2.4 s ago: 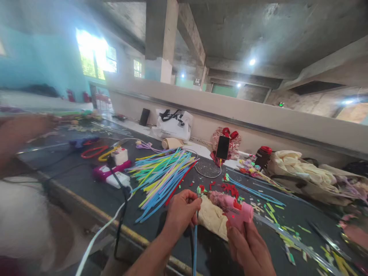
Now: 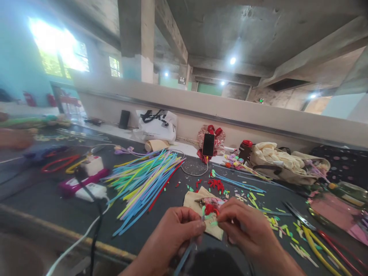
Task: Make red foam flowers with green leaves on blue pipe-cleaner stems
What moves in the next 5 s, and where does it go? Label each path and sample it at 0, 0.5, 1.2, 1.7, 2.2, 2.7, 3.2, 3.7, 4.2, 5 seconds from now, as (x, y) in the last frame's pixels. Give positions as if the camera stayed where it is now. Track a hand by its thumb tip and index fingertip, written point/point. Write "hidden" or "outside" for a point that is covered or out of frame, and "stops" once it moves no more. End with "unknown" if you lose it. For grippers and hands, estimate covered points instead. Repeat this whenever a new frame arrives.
red flower on blue stem: (202, 220) (211, 230) (209, 232) (208, 230) (207, 229) (202, 215) (199, 207) stops
left hand: (206, 223)/(201, 233) (203, 235)/(204, 244) (203, 235)/(204, 245) (202, 234)/(203, 244) (201, 233)/(203, 243) (198, 221)/(198, 230) (196, 213)/(193, 223) (194, 213)/(192, 225) (195, 215)/(195, 225) (197, 217)/(193, 227)
right hand: (221, 221)/(218, 228) (218, 220)/(217, 227) (218, 222)/(215, 229) (219, 223)/(217, 226) (218, 222)/(217, 229) (222, 210)/(213, 205) (209, 209)/(208, 212) (208, 204)/(205, 212) (206, 203)/(206, 215) (204, 203)/(204, 216)

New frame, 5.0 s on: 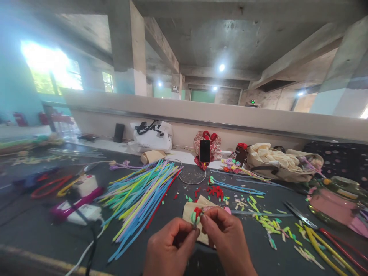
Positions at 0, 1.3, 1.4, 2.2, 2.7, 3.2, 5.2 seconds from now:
red flower on blue stem: (195, 220) (202, 232) (202, 233) (200, 235) (200, 232) (196, 227) hidden
left hand: (196, 230)/(193, 242) (201, 238)/(193, 248) (202, 237)/(193, 249) (202, 237)/(192, 256) (200, 228)/(194, 244) (197, 232)/(193, 241) unknown
right hand: (202, 215)/(203, 229) (208, 236)/(200, 222) (208, 236)/(200, 224) (207, 231)/(199, 228) (205, 225)/(198, 224) (216, 220)/(204, 198) unknown

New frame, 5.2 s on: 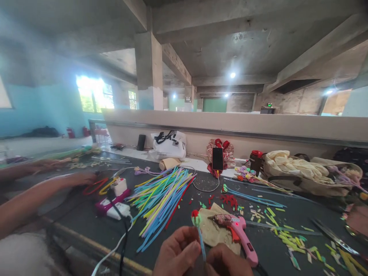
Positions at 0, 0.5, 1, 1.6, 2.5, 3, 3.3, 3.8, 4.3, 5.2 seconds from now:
red flower on blue stem: hidden hidden (197, 236) (202, 238) (213, 246) (215, 251) (207, 242) (198, 230) (198, 229) (198, 227)

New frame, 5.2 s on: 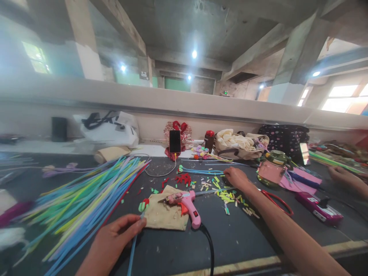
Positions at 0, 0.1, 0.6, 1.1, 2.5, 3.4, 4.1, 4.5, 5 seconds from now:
red flower on blue stem: (140, 219) (139, 220) (140, 220) (139, 221) (117, 223) (133, 219) (142, 220) stops
left hand: (147, 222)/(144, 226) (146, 221)/(144, 226) (146, 222)/(144, 226) (147, 222)/(144, 228) (123, 215)/(124, 220) (138, 213)/(137, 222) (149, 221)/(147, 235) (152, 222)/(150, 234) (149, 217)/(147, 227)
right hand: (225, 177)/(225, 174) (223, 177)/(223, 174) (219, 177)/(218, 174) (220, 179)/(220, 178) (157, 190)/(157, 187) (159, 198)/(154, 198) (150, 222)/(155, 226) (155, 219)/(155, 226) (191, 209)/(197, 215)

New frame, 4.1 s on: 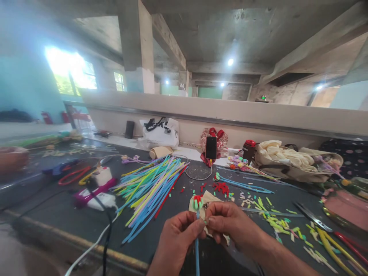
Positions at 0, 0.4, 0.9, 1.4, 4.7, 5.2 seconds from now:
red flower on blue stem: (198, 218) (199, 217) (194, 217) hidden (172, 220) (172, 220)
small green leaf piece: (205, 223) (208, 222) hidden hidden (170, 227) (172, 227)
left hand: (205, 221)/(202, 234) (208, 223)/(205, 234) (201, 217)/(198, 225) unknown
right hand: (207, 223)/(209, 228) (210, 221)/(209, 227) (236, 223)/(242, 231) (244, 219)/(249, 229) unknown

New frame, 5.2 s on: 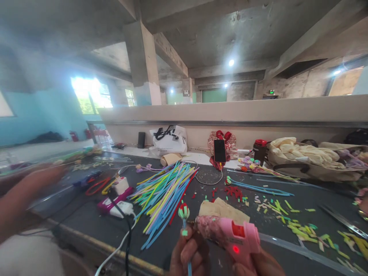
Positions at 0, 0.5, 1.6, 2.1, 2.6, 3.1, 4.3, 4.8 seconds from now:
pink hot glue gun: hidden (247, 213) (255, 228) stops
red flower on blue stem: (185, 225) (184, 222) (221, 227) (223, 225) (235, 239) (236, 248) stops
small green leaf piece: (185, 232) (184, 229) (228, 239) (234, 230) (241, 226) (237, 237) (237, 240) (236, 237)
left hand: (186, 233)/(183, 240) (183, 233)/(183, 240) (227, 234)/(228, 254) (224, 229)/(230, 241) (235, 246)/(239, 264) (235, 249)/(242, 268) (235, 250)/(244, 275) (233, 251)/(238, 270)

